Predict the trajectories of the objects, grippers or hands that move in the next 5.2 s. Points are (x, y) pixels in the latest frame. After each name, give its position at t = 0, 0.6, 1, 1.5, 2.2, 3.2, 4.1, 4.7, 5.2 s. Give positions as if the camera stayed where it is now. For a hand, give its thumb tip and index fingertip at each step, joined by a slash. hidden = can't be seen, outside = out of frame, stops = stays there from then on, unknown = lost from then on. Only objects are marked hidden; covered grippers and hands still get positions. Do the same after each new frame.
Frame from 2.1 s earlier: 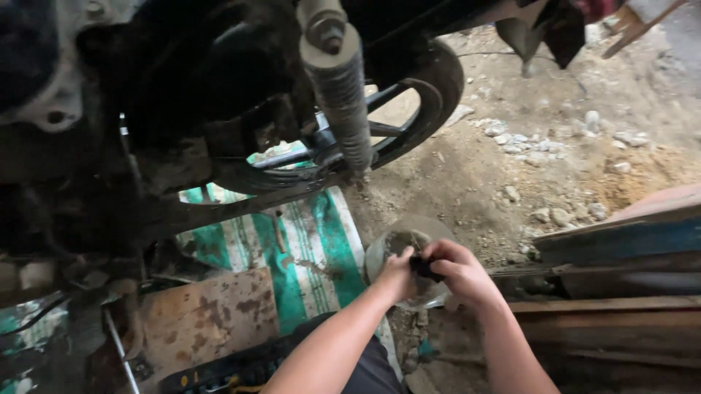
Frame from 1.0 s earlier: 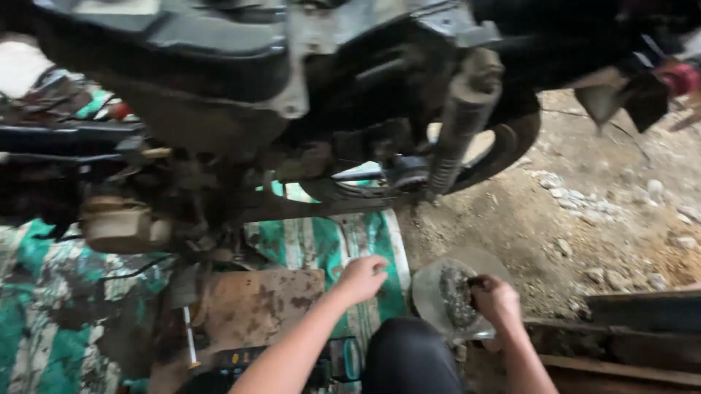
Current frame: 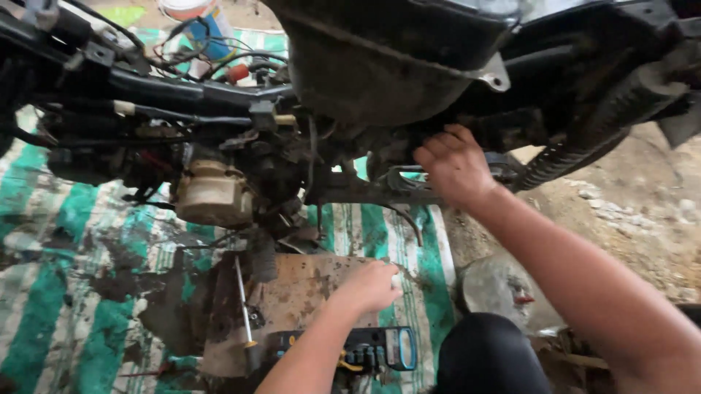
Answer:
black cleaning rag: (429, 136) (420, 145) (527, 259) hidden hidden hidden hidden (481, 148) (579, 58)
left hand: (400, 293)/(394, 279) (400, 295)/(394, 280) (388, 299)/(383, 288) (387, 299)/(381, 292) (391, 299)/(383, 290) (388, 298)/(379, 291) (390, 302)/(384, 291) (386, 300)/(382, 290) (388, 303)/(387, 284)
right hand: (422, 150)/(428, 160) (399, 165)/(392, 158) (514, 258)/(518, 253) (503, 293)/(505, 306) (440, 162)/(452, 132) (361, 167)/(361, 164) (450, 144)/(447, 125) (476, 176)/(475, 165) (539, 108)/(555, 66)

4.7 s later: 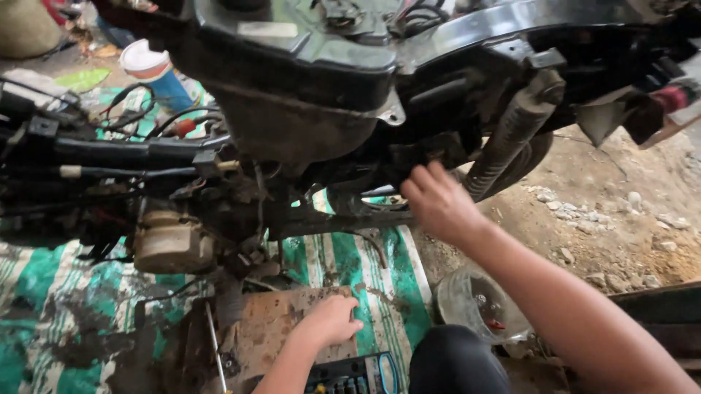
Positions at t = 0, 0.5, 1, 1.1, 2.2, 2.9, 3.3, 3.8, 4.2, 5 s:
black cleaning rag: (414, 171) (476, 86) (472, 49) (476, 50) (493, 87) (480, 101) (494, 204) (448, 313) (459, 319) (615, 114)
left hand: (354, 325)/(351, 316) (356, 329)/(355, 309) (354, 330)/(353, 312) (355, 329)/(353, 310) (358, 331)/(356, 312) (353, 340)/(350, 322) unknown
right hand: (414, 197)/(411, 187) (455, 131)/(459, 95) (466, 83)/(470, 77) (469, 85)/(474, 83) (416, 124)/(481, 90) (462, 116)/(475, 105) (505, 223)/(506, 208) (448, 334)/(451, 327) (463, 300)/(448, 314) (653, 115)/(620, 95)

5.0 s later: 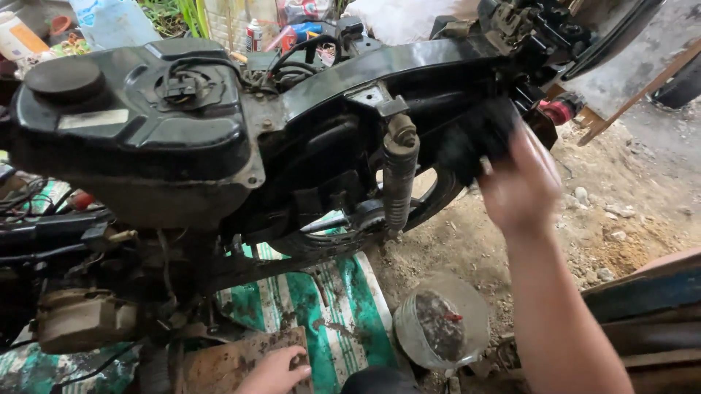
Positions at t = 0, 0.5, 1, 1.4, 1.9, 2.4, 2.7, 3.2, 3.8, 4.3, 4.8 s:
black cleaning rag: (482, 137) (423, 118) (445, 266) (440, 289) (435, 312) (453, 284) (426, 124) (421, 151) (393, 128) (433, 314) hidden
left hand: (306, 369)/(304, 362) (286, 376)/(285, 358) (270, 388)/(267, 370) (284, 385)/(280, 370) (310, 359)/(307, 350) (312, 359)/(309, 354) (305, 363)/(302, 355) (281, 378)/(279, 365) (270, 388)/(264, 372) (280, 387)/(276, 368) (295, 382)/(293, 370)
right hand: (510, 136)/(484, 119) (424, 137)/(412, 131) (446, 268)/(441, 272) (429, 361)/(430, 356) (428, 307)/(422, 300) (459, 279)/(459, 270) (441, 134)/(427, 115) (414, 163)/(418, 136) (391, 164)/(386, 135) (428, 330)/(432, 327) unknown

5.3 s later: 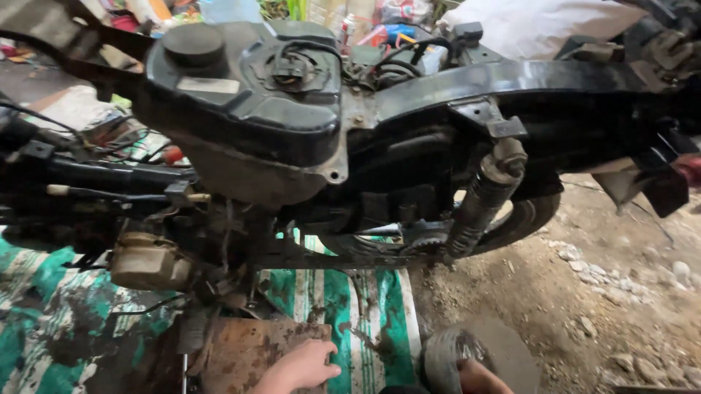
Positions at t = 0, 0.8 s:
left hand: (333, 370)/(332, 353) (486, 356)/(495, 361)
right hand: (444, 378)/(442, 374) (536, 354)/(521, 333)

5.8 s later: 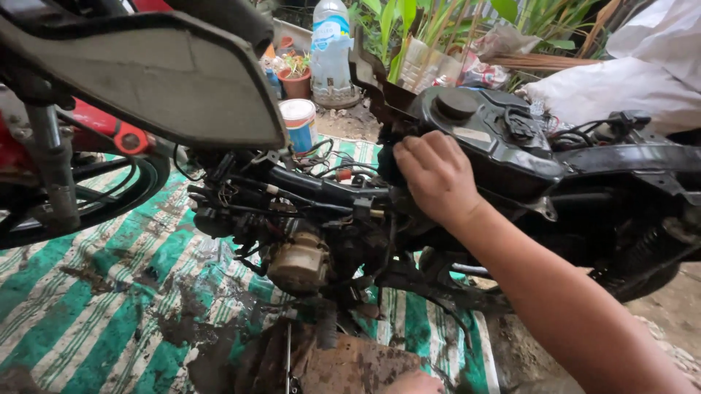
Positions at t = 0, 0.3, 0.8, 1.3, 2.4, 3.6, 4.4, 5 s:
black cleaning rag: (392, 162) (436, 224) (489, 219) (382, 184) (576, 364) (534, 374) outside outside
left hand: (433, 393)/(434, 393) (424, 393)/(431, 392) outside outside outside/(412, 382) (550, 381)/(546, 374) outside/(550, 392) outside
right hand: (404, 157)/(395, 144) (442, 233)/(434, 214) (477, 246)/(479, 231) (377, 231)/(397, 169) (586, 376)/(588, 367) (521, 388)/(526, 391) outside/(554, 389) outside/(588, 392)

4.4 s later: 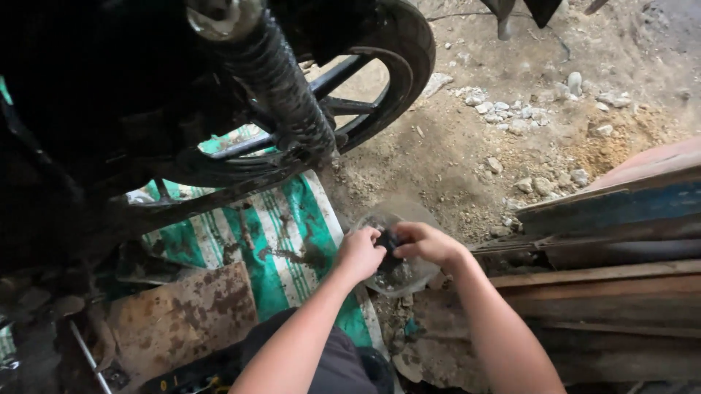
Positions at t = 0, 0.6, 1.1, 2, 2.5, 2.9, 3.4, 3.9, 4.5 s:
black cleaning rag: (387, 247) (417, 243) (412, 244) (403, 247) (408, 230) (387, 246) outside outside outside
left hand: (382, 252)/(381, 243) (408, 240)/(400, 236) (387, 252)/(389, 228) (398, 254)/(391, 242) (380, 246)/(370, 240) (286, 284)/(276, 276) (229, 348)/(228, 341) (233, 350)/(238, 323) (234, 362)/(233, 333)
right hand: (396, 253)/(385, 237) (416, 247)/(417, 219) (390, 249)/(391, 246) (405, 227)/(399, 232) (397, 232)/(409, 233) (373, 246)/(389, 248) outside outside (2, 148)/outside

